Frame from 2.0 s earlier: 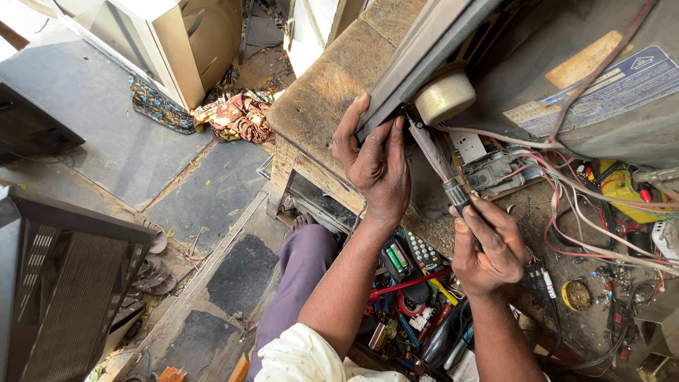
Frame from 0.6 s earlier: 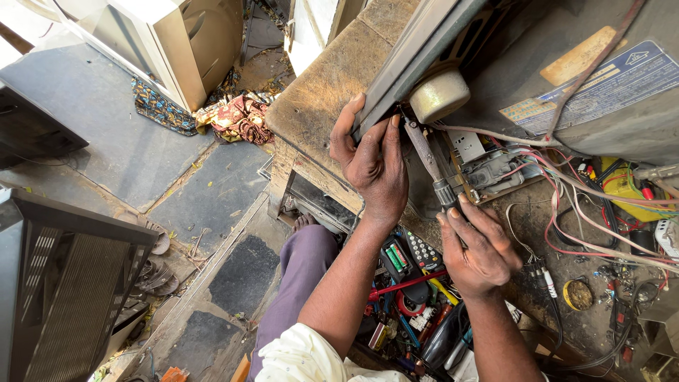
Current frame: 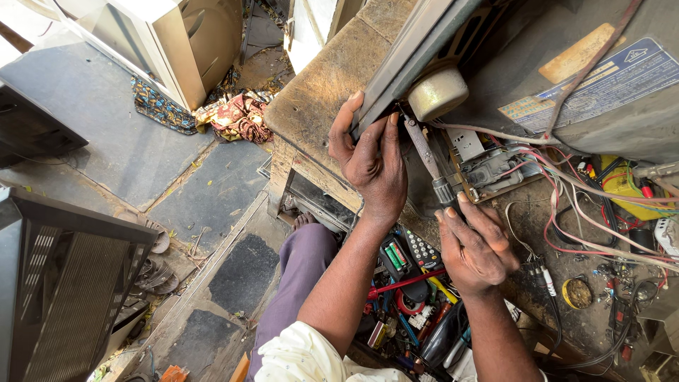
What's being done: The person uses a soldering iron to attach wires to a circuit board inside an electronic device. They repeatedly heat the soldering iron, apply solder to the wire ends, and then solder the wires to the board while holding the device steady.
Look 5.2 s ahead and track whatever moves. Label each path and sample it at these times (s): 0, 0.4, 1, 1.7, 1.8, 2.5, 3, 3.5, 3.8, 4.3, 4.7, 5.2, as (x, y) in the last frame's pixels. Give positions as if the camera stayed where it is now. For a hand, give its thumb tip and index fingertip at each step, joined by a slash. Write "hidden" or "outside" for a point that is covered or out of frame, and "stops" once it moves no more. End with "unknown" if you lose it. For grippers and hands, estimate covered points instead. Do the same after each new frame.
soldering iron: (437, 179) (438, 179) (443, 181) (448, 183) (447, 182) (541, 256) (553, 266) (547, 264) (552, 273) outside outside hidden
thin red wire: hidden hidden hidden hidden hidden hidden hidden hidden (381, 145) (419, 185) (423, 195) (419, 232)
left hand: (395, 121)/(390, 120) (396, 120)/(391, 121) (402, 123)/(396, 122) (401, 123)/(397, 121) (401, 123)/(396, 122) (398, 122)/(393, 122) (395, 121)/(390, 120) (393, 122)/(389, 121) (393, 130)/(390, 126) (393, 221)/(393, 215) (406, 300)/(413, 293) (434, 307)/(443, 298)
right hand: (440, 212)/(448, 210) (441, 212)/(449, 209) (448, 212)/(457, 211) (453, 214)/(466, 210) (453, 214)/(466, 211) (553, 295)/(567, 289) (567, 309)/(583, 311) (563, 308)/(575, 310) (567, 309)/(580, 319) outside outside (621, 353)/(620, 365)

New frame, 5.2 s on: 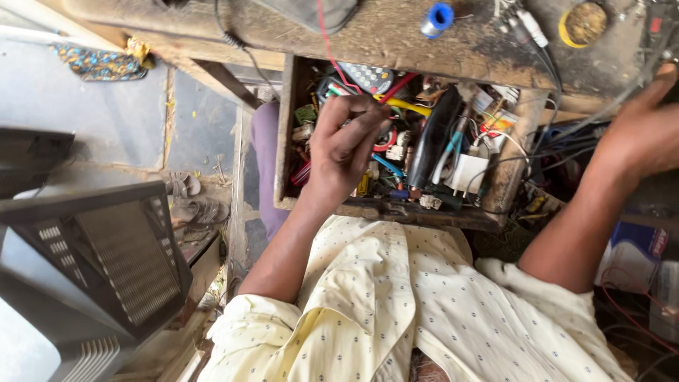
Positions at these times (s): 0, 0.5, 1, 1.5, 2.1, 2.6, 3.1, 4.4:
thin red wire: (326, 45) (326, 48) (327, 46) (316, 43) (318, 31) (316, 32) (310, 31) (297, 16)
round yellow flux tin: (582, 24) (582, 24) (582, 24) (582, 24) (466, 83) (410, 101) (406, 101) (613, 30)
left hand: (385, 125)/(384, 111) (379, 136)/(388, 116) (371, 141)/(388, 114) (382, 116)/(381, 103) (394, 112)/(390, 99) (393, 106)/(390, 90) (388, 102)/(385, 89) (361, 111)/(362, 100)
right hand: (673, 65)/(671, 81) (401, 124)/(407, 106) (404, 123)/(406, 119) (573, 40)/(654, 2) (449, 106)/(490, 65) (407, 123)/(425, 76) (407, 124)/(419, 81) (661, 76)/outside

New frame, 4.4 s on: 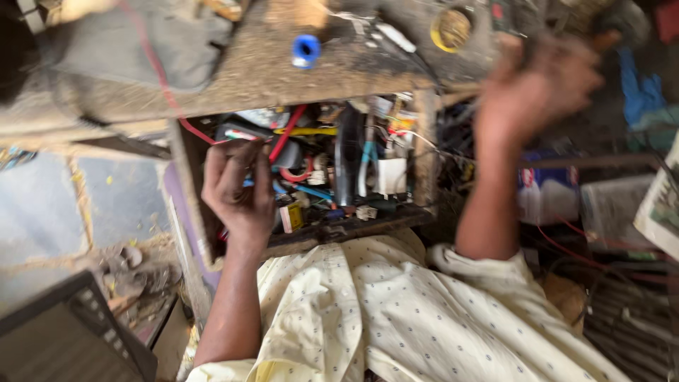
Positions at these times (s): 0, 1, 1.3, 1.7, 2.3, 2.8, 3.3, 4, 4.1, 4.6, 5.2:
soldering iron: hidden (529, 79) (448, 61) (435, 56) (433, 58) (433, 59) (452, 80) (406, 29) (394, 23) outside outside
thin red wire: (162, 80) (149, 82) (145, 86) (144, 84) (147, 85) (146, 86) (121, 76) outside outside outside hidden
left hand: (263, 149)/(259, 139) (254, 144)/(243, 138) (250, 146)/(238, 142) (253, 148)/(241, 141) (253, 146)/(242, 142) (252, 146)/(241, 143) (229, 140)/(214, 135) (27, 54)/outside outside outside outside
right hand: (507, 50)/(540, 43) (563, 96)/(568, 87) (484, 75)/(494, 65) (470, 66)/(481, 55) (468, 67)/(479, 54) (467, 67)/(477, 54) (492, 87)/(487, 84) (452, 43)/(447, 37) (443, 32)/(440, 28) (376, 1)/outside outside

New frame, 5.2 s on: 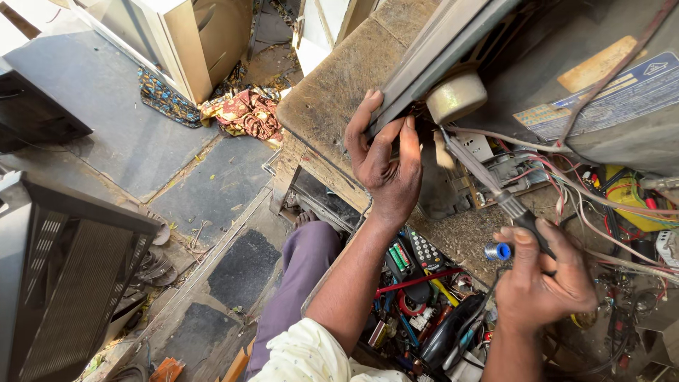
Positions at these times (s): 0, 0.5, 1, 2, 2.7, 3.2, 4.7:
soldering iron: (500, 195) (485, 187) (479, 181) (463, 189) (455, 190) stops
right hand: (528, 228)/(538, 224) (509, 218)/(522, 215) (501, 215)/(515, 208) (467, 222)/(481, 222) (458, 225)/(465, 226) (454, 226)/(457, 226) (458, 223)/(457, 226)

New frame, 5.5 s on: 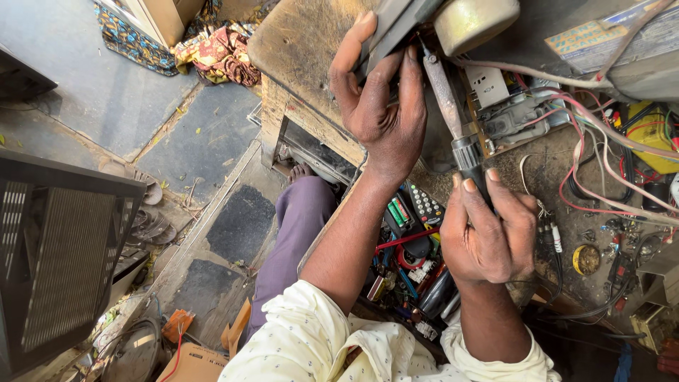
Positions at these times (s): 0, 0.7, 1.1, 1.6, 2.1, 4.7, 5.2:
soldering iron: (460, 140) (457, 135) (457, 135) (460, 138) (540, 218) hidden hidden
left hand: (410, 54)/(404, 52) (407, 51)/(403, 50) (407, 51)/(404, 53) (406, 51)/(401, 51) (403, 55)/(402, 52) (388, 47)/(385, 45) (387, 46)/(382, 46)
right hand: (460, 179)/(470, 182) (459, 171)/(469, 178) (458, 171)/(470, 176) (462, 175)/(476, 182) (565, 250)/(594, 255) unknown

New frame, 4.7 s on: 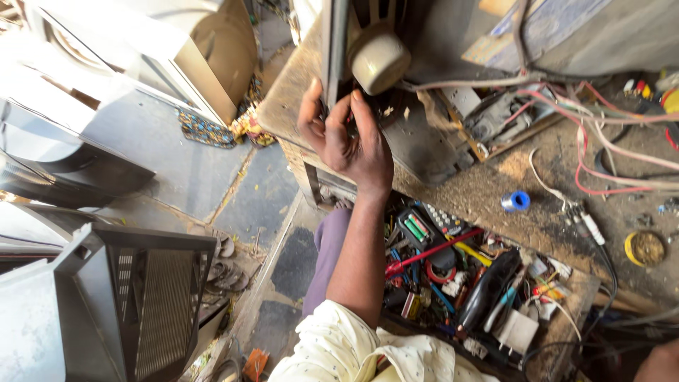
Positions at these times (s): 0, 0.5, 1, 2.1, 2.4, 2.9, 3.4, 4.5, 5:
wooden drawer full of tools: (462, 286) (462, 286) (462, 286) (463, 272) (466, 261) (464, 261) (472, 273) stops
black power cable: hidden hidden (368, 205) (368, 205) (368, 205) (368, 205) (372, 297) (427, 333) (465, 322)
left hand: (356, 97)/(352, 97) (356, 97)/(352, 97) (323, 202)/(308, 186) (318, 247)/(342, 231) (334, 216)/(343, 188) (370, 219)/(374, 193) (326, 254)/(333, 262) (368, 310)/(370, 287) (374, 306)/(375, 302)

